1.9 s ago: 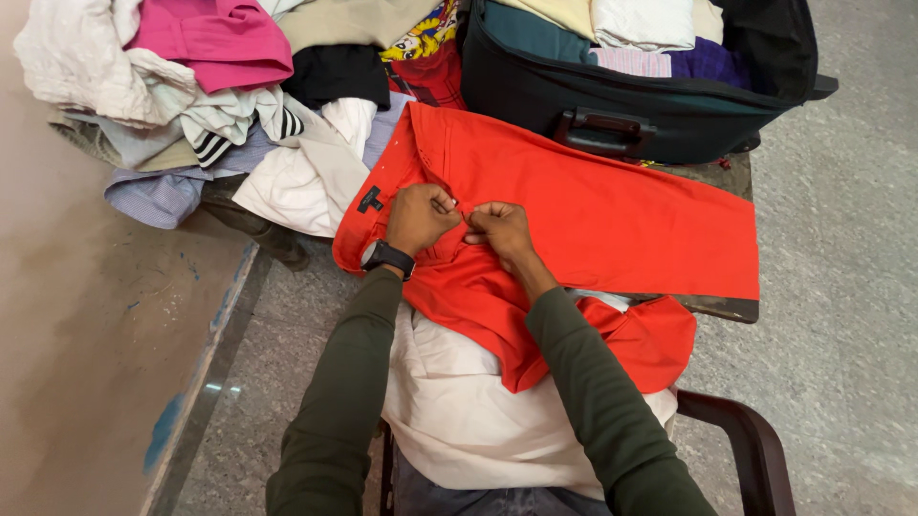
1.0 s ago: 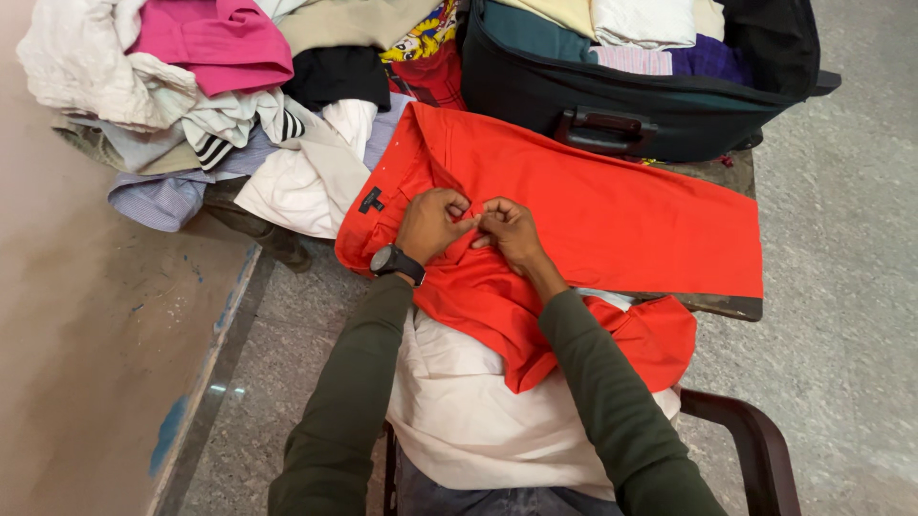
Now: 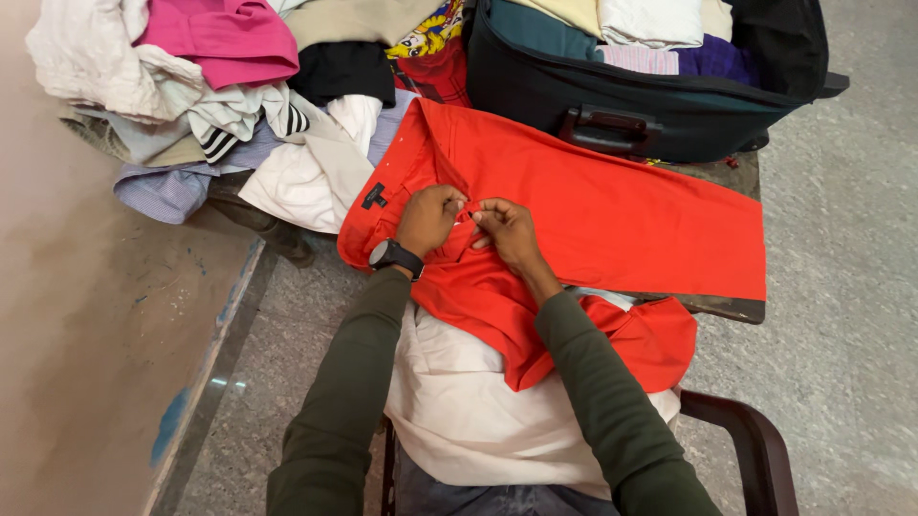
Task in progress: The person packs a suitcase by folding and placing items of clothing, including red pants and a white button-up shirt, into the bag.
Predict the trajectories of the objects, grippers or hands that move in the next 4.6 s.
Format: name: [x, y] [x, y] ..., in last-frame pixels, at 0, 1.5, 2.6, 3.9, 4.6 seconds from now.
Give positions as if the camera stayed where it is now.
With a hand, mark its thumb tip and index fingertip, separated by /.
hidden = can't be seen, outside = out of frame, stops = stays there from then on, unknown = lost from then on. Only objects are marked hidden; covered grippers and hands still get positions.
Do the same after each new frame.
left hand: [460, 202]/[462, 201] [453, 187]/[447, 195] [448, 190]/[438, 197] [456, 206]/[453, 194] [453, 202]/[429, 191]

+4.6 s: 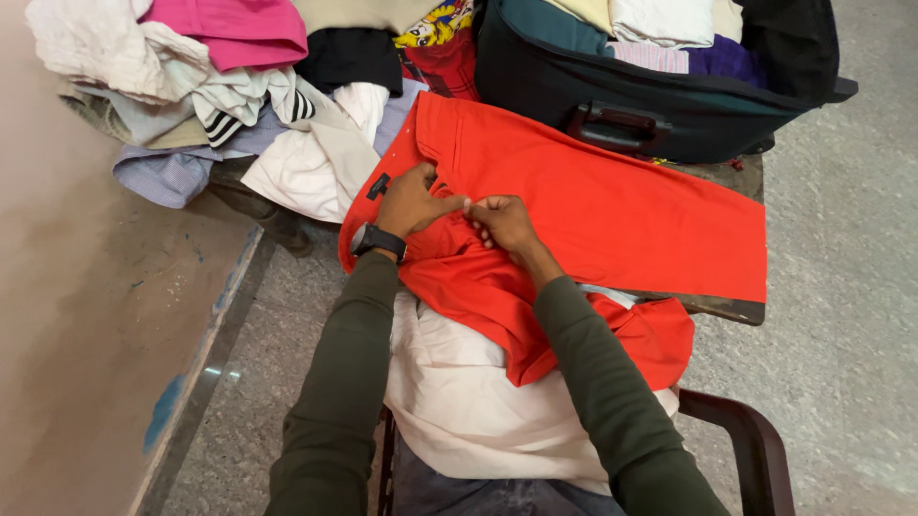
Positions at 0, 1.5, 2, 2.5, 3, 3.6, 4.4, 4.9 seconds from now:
left hand: [458, 197]/[434, 186] [449, 216]/[433, 171] [453, 213]/[434, 167] [460, 201]/[439, 166] [453, 192]/[434, 158] [430, 179]/[405, 167] [482, 233]/[474, 225] [478, 228]/[476, 217]
right hand: [467, 205]/[471, 219] [466, 224]/[465, 222] [466, 216]/[468, 226] [476, 212]/[476, 227] [484, 224]/[487, 236] [519, 247]/[527, 254] [549, 288]/[561, 259] [582, 357]/[576, 348]

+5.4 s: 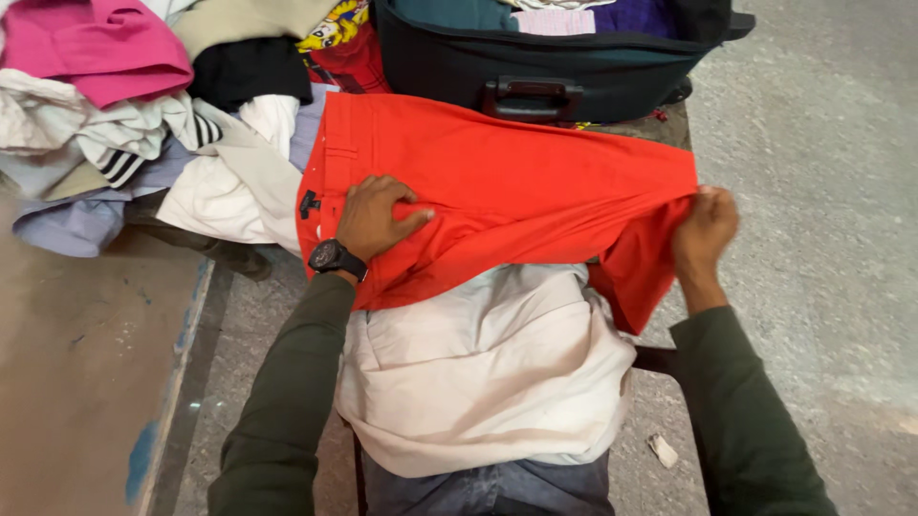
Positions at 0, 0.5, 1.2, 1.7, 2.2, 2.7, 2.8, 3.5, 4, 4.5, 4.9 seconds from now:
red pants: [502, 198] [496, 195] [493, 207] [490, 217] [489, 226] [494, 231] [501, 225] [438, 194] [466, 216] [470, 132] [462, 199]
left hand: [428, 220]/[410, 206] [435, 242]/[446, 217] [420, 246]/[423, 215] [410, 221]/[404, 204] [413, 227]/[411, 212] [444, 253]/[437, 213] [459, 264]/[456, 216] [329, 141]/[323, 137] [357, 213]/[364, 182] [298, 177]/[288, 143] [328, 189]/[313, 146]
right hand: [706, 183]/[695, 198] [598, 205]/[624, 180] [581, 235]/[588, 223] [562, 238]/[566, 227] [561, 223]/[566, 222] [564, 227]/[574, 202] [590, 203]/[605, 191] [566, 274]/[573, 234] [619, 227]/[615, 209] [630, 135]/[627, 102] [583, 228]/[600, 170]

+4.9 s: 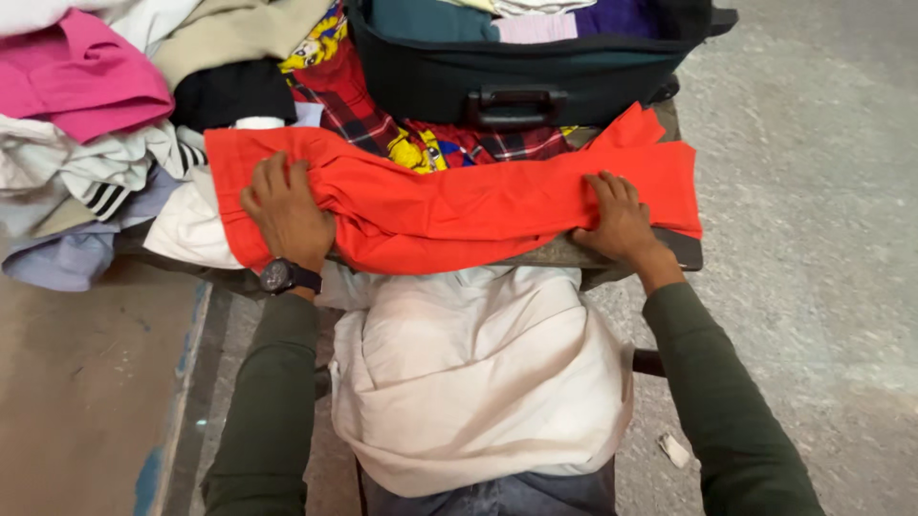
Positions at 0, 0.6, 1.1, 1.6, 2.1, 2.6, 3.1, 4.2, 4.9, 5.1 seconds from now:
red pants: [452, 208] [457, 208] [463, 197] [470, 201] [473, 200] [471, 195] [472, 197] [475, 201] [495, 215] [494, 214]
left hand: [316, 203]/[299, 161] [318, 209]/[313, 173] [361, 220]/[367, 159] [417, 230]/[424, 198] [421, 229]/[427, 200] [422, 229]/[429, 198] [421, 227]/[428, 199] [416, 248]/[390, 168] [423, 250]/[433, 212] [421, 246]/[443, 195]
right hand: [575, 232]/[591, 172] [599, 192]/[605, 179] [632, 187]/[650, 164] [606, 216]/[635, 180] [637, 200]/[661, 166] [668, 175]/[674, 155] [642, 189]/[647, 191] [679, 163]/[657, 164] [647, 166]/[633, 161] [619, 175]/[621, 169]

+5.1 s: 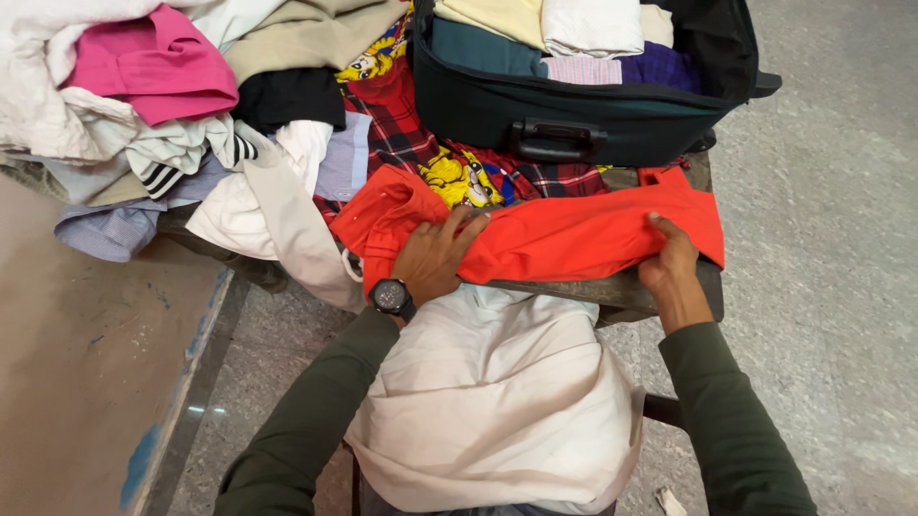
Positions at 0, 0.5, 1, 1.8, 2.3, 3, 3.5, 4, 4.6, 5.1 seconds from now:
left hand: [453, 263]/[482, 216] [470, 274]/[471, 212] [452, 255]/[467, 228] [470, 286]/[480, 221] [468, 286]/[479, 225] [468, 289]/[476, 228] stops
right hand: [654, 215]/[656, 210] [673, 218]/[709, 215] [623, 223]/[656, 208] [609, 231]/[641, 212] [609, 232]/[640, 213] [605, 232]/[632, 217] stops

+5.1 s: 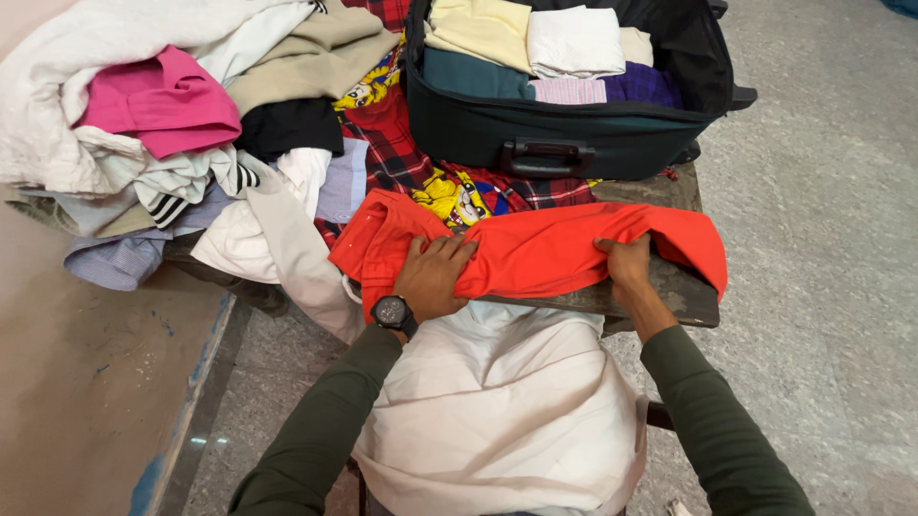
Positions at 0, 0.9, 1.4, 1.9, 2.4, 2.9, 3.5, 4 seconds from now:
red pants: [528, 251] [545, 235] [578, 231] [159, 72] [117, 136] stops
left hand: [466, 301]/[471, 242] [452, 264]/[453, 236] [473, 252]/[493, 169] [86, 8]/outside [439, 169]/[439, 139] [469, 181]/[470, 158] stops
right hand: [598, 240]/[622, 226] [661, 203]/[671, 181] [724, 136]/[718, 139] [288, 2]/outside [451, 201]/[451, 169] [472, 199]/[469, 169] [534, 50]/[552, 25] [552, 62]/[560, 49]

